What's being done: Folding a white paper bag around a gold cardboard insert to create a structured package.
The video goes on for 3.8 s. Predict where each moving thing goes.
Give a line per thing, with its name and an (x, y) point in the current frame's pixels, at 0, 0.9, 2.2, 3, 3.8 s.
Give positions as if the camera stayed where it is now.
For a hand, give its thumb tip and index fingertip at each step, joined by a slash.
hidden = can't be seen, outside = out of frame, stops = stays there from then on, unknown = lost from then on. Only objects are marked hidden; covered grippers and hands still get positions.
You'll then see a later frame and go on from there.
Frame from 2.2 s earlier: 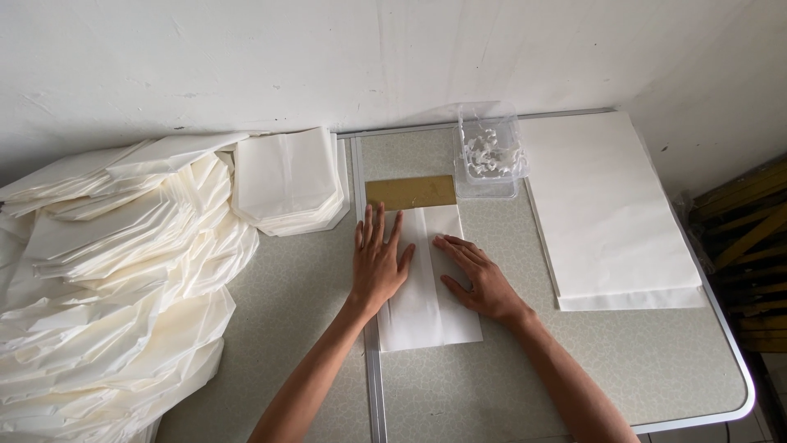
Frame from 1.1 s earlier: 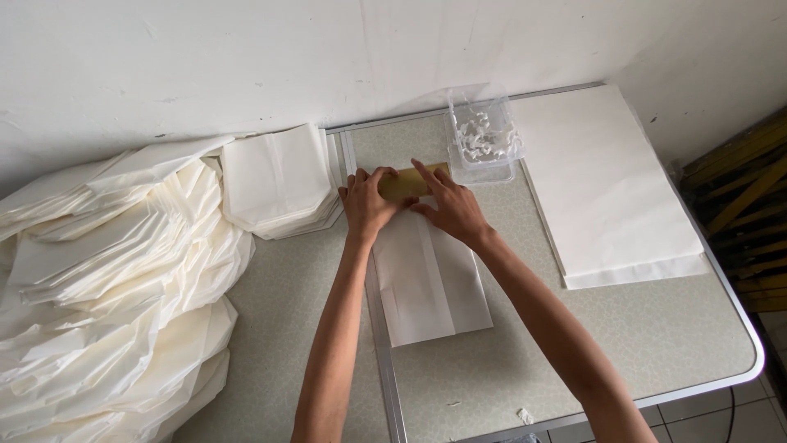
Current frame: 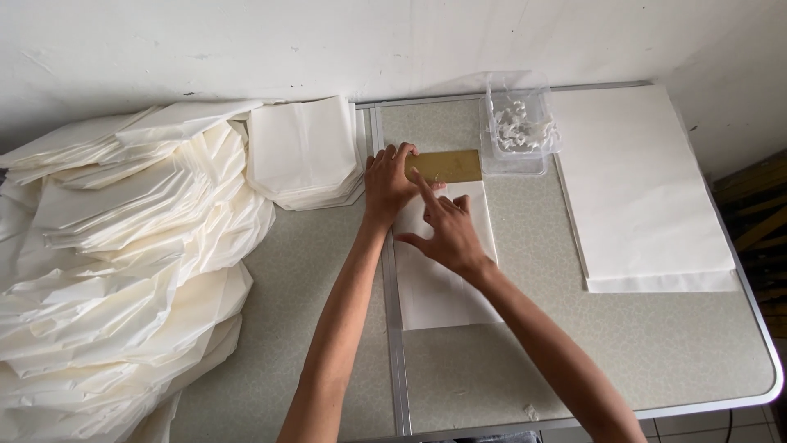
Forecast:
gold cardboard insert: (437, 167) (434, 167) (426, 159) (422, 158) (432, 148)
left hand: (435, 182)/(417, 153) (407, 195)/(393, 168) (392, 238)/(376, 207) (386, 246)/(379, 229) (403, 257)/(393, 240)
right hand: (395, 242)/(414, 174) (481, 228)/(508, 182) (489, 219)/(509, 179) (482, 235)/(490, 198) (489, 222)/(505, 185)

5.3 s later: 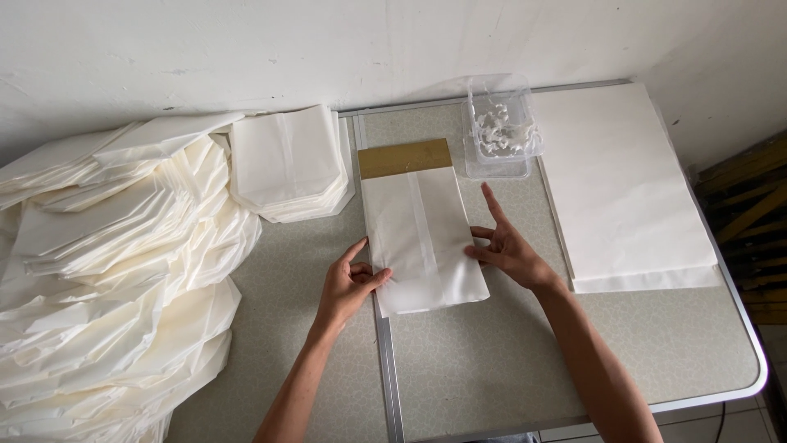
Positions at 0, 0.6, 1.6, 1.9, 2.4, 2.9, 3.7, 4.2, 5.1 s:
left hand: (389, 273)/(365, 238) (387, 271)/(364, 242) (383, 303)/(369, 229) (396, 300)/(384, 241) (462, 237)/(467, 231) (474, 248)/(473, 230) (482, 292)/(460, 225) (481, 294)/(461, 226) (385, 238)/(390, 216)
right hand: (469, 251)/(487, 184) (465, 247)/(477, 197) (472, 296)/(472, 197) (474, 280)/(481, 194) (476, 254)/(488, 189) (501, 299)/(487, 204) (476, 250)/(481, 189) (480, 247)/(486, 186) (478, 306)/(468, 208)

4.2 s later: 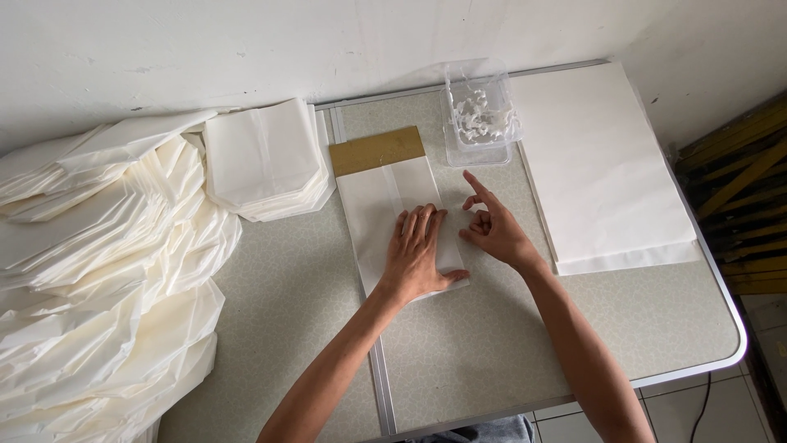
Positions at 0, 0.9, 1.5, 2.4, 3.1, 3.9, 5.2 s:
white paper bag: (402, 229) (408, 244) (405, 235) (404, 230) (399, 230) (397, 230) (399, 223)
left hand: (467, 283)/(444, 215) (368, 232)/(372, 210) (367, 238)/(359, 211) (367, 235)/(357, 210) (386, 246)/(388, 244) (370, 239)/(364, 259) (371, 244)/(366, 245)
right hand: (464, 236)/(467, 174) (464, 295)/(450, 197) (400, 247)/(394, 201) (368, 316)/(372, 232) (428, 241)/(399, 210) (445, 279)/(398, 227) (448, 255)/(441, 168)

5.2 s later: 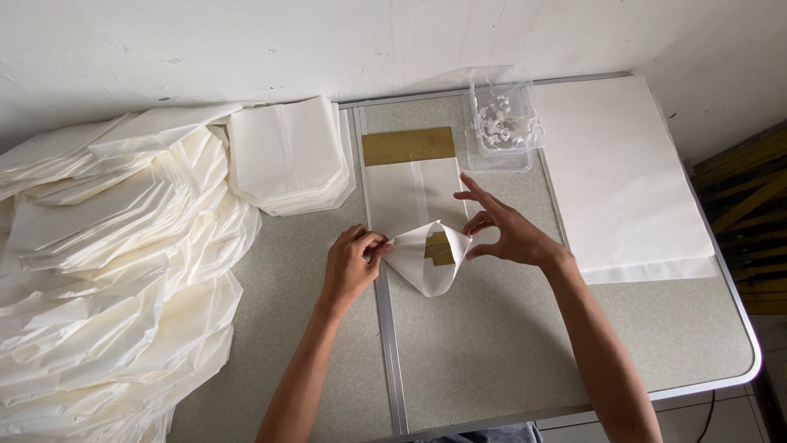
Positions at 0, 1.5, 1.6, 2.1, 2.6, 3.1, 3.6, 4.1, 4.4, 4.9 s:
left hand: (390, 244)/(384, 246) (406, 243)/(397, 242) (408, 239)/(396, 244) (446, 233)/(438, 223) (441, 217)/(437, 218) (397, 245)/(396, 212) (399, 241)/(402, 208) (421, 209)/(399, 195) (409, 194)/(400, 195) (421, 208)/(419, 212)
right hand: (468, 260)/(466, 172) (454, 240)/(455, 193) (455, 240)/(458, 194) (455, 240)/(459, 192) (451, 242)/(453, 197) (454, 241)/(455, 196) (450, 232)/(457, 186) (428, 210)/(438, 161) (439, 201)/(442, 168) (435, 212)/(431, 192)

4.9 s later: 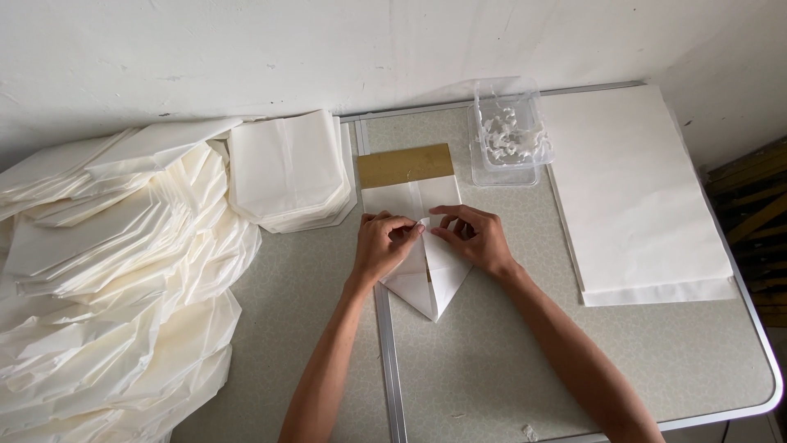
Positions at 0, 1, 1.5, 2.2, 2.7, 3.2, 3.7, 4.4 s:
right hand: (437, 232)/(433, 211) (430, 234)/(428, 215) (435, 236)/(429, 207) (433, 234)/(422, 218) (434, 233)/(424, 220) (437, 233)/(430, 200) (434, 230)/(426, 200) (439, 236)/(438, 193)

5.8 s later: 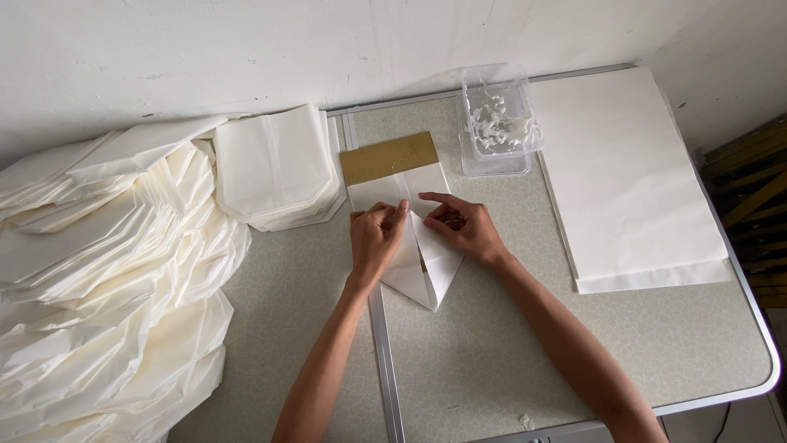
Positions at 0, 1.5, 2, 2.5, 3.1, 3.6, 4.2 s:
left hand: (408, 205)/(408, 221) (393, 262)/(387, 206) (395, 247)/(390, 209) (391, 251)/(387, 211) (408, 245)/(394, 202) (403, 244)/(395, 198) (412, 225)/(399, 207)
right hand: (428, 223)/(421, 194) (425, 223)/(424, 191) (420, 237)/(419, 199) stops

